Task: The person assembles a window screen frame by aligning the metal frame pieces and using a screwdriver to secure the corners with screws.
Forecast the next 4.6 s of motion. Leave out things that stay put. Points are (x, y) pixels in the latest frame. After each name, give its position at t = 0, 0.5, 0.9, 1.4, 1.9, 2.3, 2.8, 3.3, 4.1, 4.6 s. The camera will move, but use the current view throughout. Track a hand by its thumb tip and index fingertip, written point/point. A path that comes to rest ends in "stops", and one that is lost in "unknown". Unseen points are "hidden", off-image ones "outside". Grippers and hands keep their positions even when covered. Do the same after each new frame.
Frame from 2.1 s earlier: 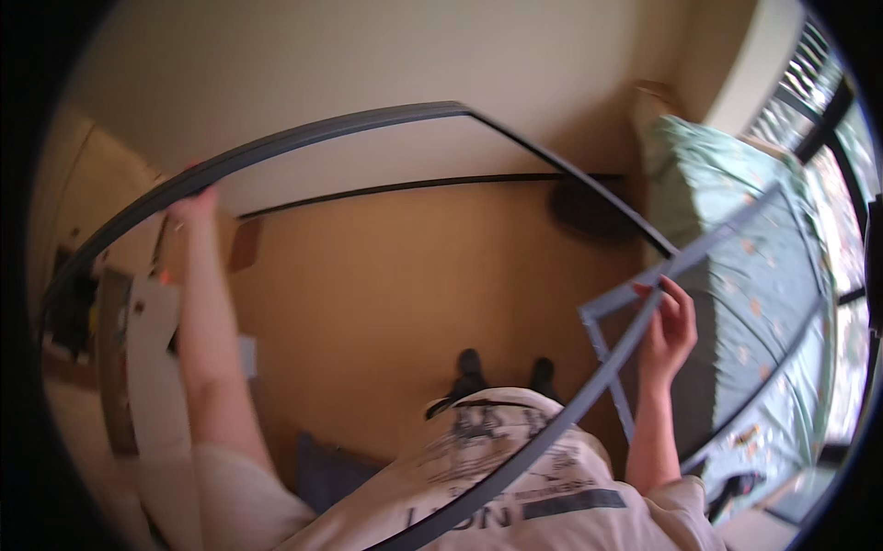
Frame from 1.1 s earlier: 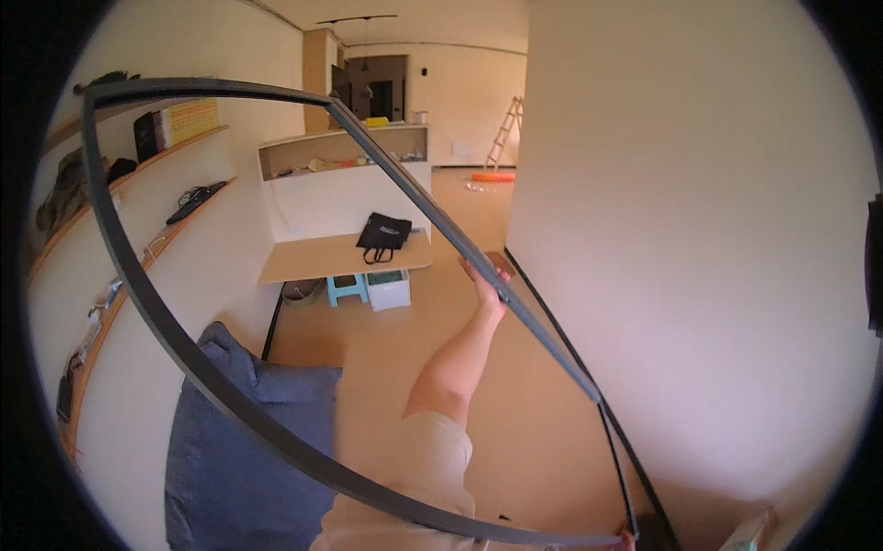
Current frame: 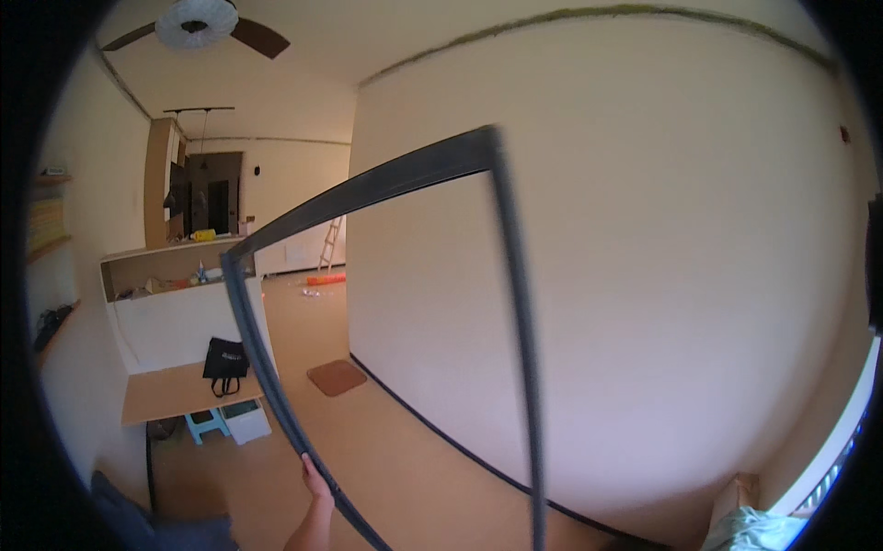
large dark gray metal frame with sliding bar: (407, 386) (533, 427) (593, 485) (626, 492) (597, 479) (589, 455) (607, 459) (625, 444) (641, 450) (640, 452)
left hand: (304, 455)/(316, 454) (377, 458)/(375, 450) (436, 476)/(441, 455) (439, 480)/(445, 448) (368, 451)/(367, 421) (387, 444)/(387, 419) (448, 456)/(451, 441) (461, 442)/(454, 432) (471, 455)/(465, 444) (468, 458)/(462, 446)

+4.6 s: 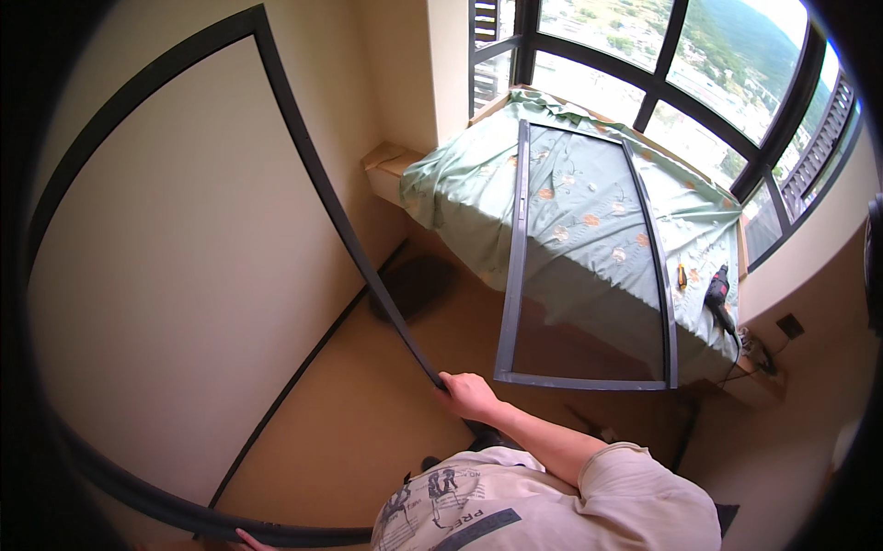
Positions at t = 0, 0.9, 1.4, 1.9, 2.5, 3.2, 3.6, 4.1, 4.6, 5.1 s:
large dark gray metal frame with sliding bar: (235, 310) (221, 336) (215, 337) (214, 348) (195, 318) (143, 469) hidden hidden hidden hidden
left hand: (237, 530)/(227, 524) (245, 529)/(241, 524) (253, 531)/(246, 525) (258, 539)/(251, 531) (204, 519)/(190, 512) unknown
right hand: (436, 392)/(445, 387) (435, 387)/(448, 383) (440, 391)/(446, 384) (442, 395)/(446, 383) (405, 326)/(409, 320) (260, 302)/(270, 300) outside unknown

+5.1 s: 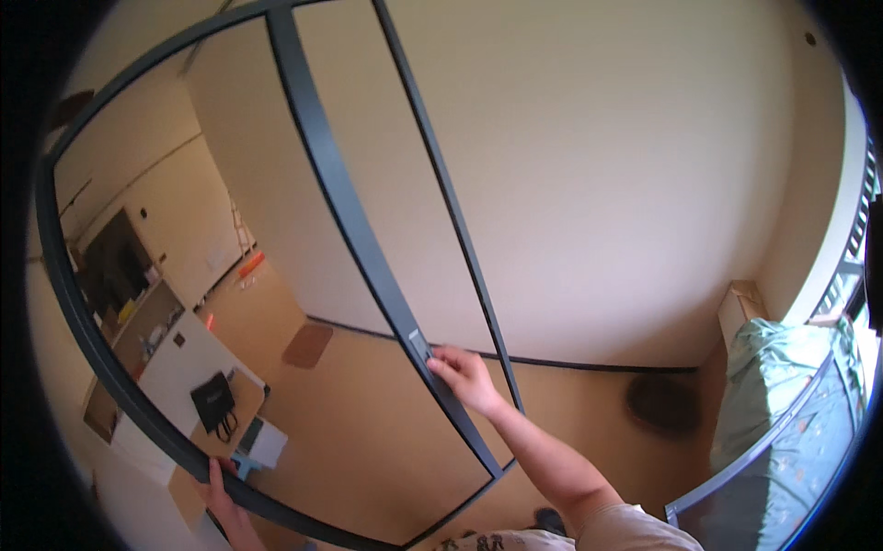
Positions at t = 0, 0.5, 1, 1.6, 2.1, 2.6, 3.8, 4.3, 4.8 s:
large dark gray metal frame with sliding bar: (290, 296) (282, 238) (386, 251) (356, 288) (356, 318) (494, 334) (645, 277) (654, 304) (640, 296)
left hand: (210, 457)/(203, 455) (215, 467)/(222, 470) (354, 427)/(341, 422) (345, 482)/(315, 471) (287, 494)/(272, 482) (307, 475)/(283, 456) (561, 378)/(530, 356) (586, 405)/(555, 384) (572, 408)/(541, 390)
right hand: (430, 362)/(428, 361) (437, 404)/(436, 396) (409, 430)/(408, 424) (382, 482)/(377, 468) (547, 406)/(544, 402) (619, 389)/(622, 392) (765, 436)/(777, 429) stops

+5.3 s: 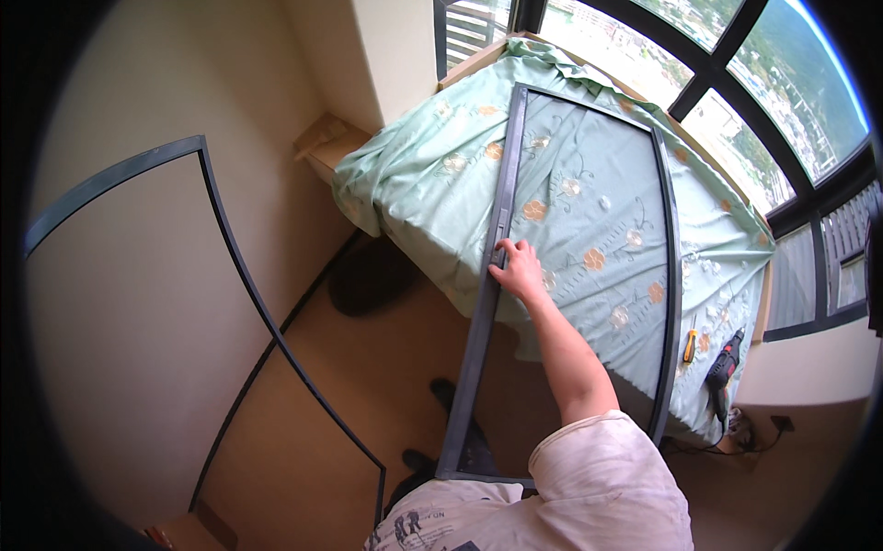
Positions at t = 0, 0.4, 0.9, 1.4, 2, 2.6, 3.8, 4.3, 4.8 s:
large dark gray metal frame with sliding bar: (166, 372) (169, 374) (168, 376) (180, 373) (193, 369) (201, 370) (205, 372) (211, 367) (211, 363)
right hand: (493, 268)/(501, 247) (491, 265)/(500, 246) (499, 251)/(499, 247) (483, 266)/(499, 238) (507, 261)/(506, 234) (512, 270)/(502, 257) (495, 284)/(500, 263) stops

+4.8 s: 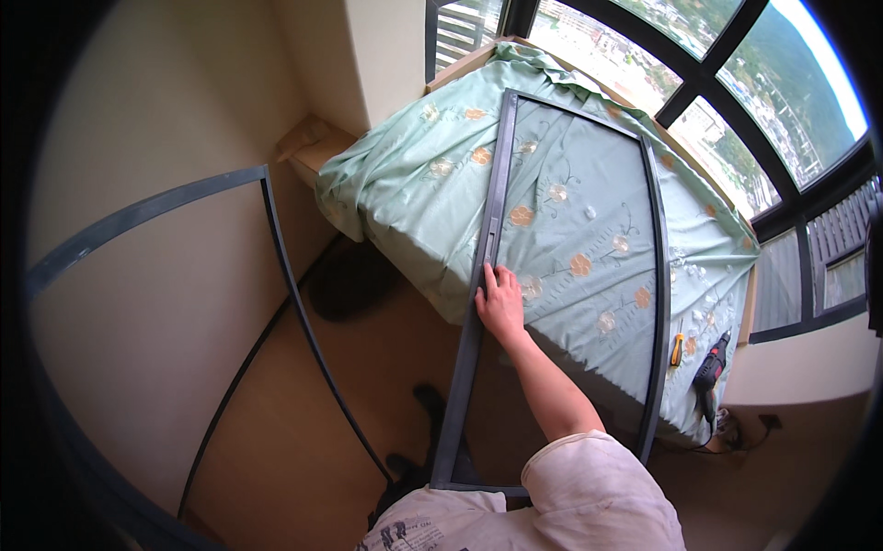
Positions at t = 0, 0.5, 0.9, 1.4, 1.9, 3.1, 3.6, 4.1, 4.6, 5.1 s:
large dark gray metal frame with sliding bar: (193, 372) (193, 367) (199, 356) (204, 362) (209, 361) (146, 410) outside outside outside outside
left hand: outside outside outside outside outside (147, 521)/(130, 504) unknown
right hand: (482, 289)/(491, 263) (480, 288)/(488, 265) (472, 275)/(489, 256) (478, 283)/(488, 262) (483, 283)/(488, 265) (391, 519)/(396, 506) outside outside unknown

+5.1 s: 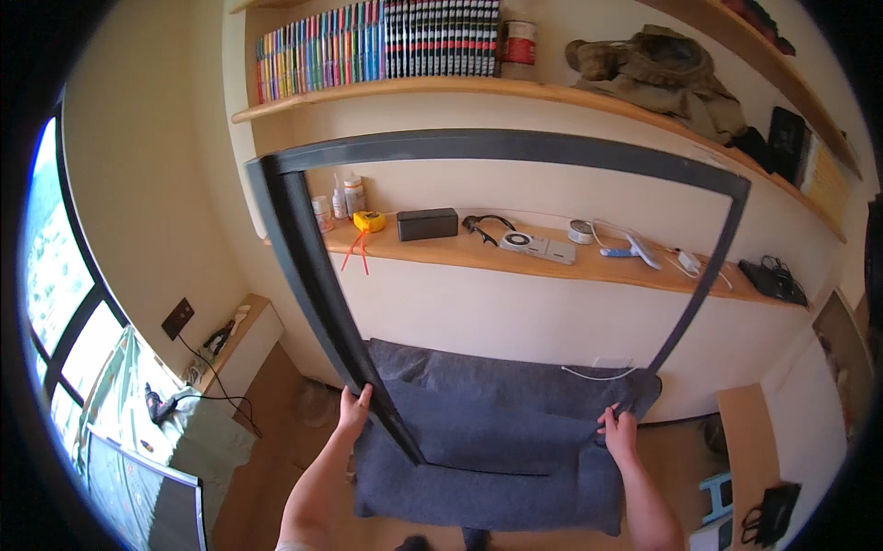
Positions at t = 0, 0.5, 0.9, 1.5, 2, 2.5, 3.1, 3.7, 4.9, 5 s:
large dark gray metal frame with sliding bar: (490, 324) (509, 352) (497, 344) (517, 324) stops
left hand: (367, 385)/(363, 380) (391, 373)/(387, 367) (390, 376)/(385, 372) outside outside unknown
right hand: (607, 409)/(603, 416) (589, 415)/(588, 420) (585, 406)/(586, 412) (579, 480)/(592, 479) (462, 540)/(468, 539) outside unknown

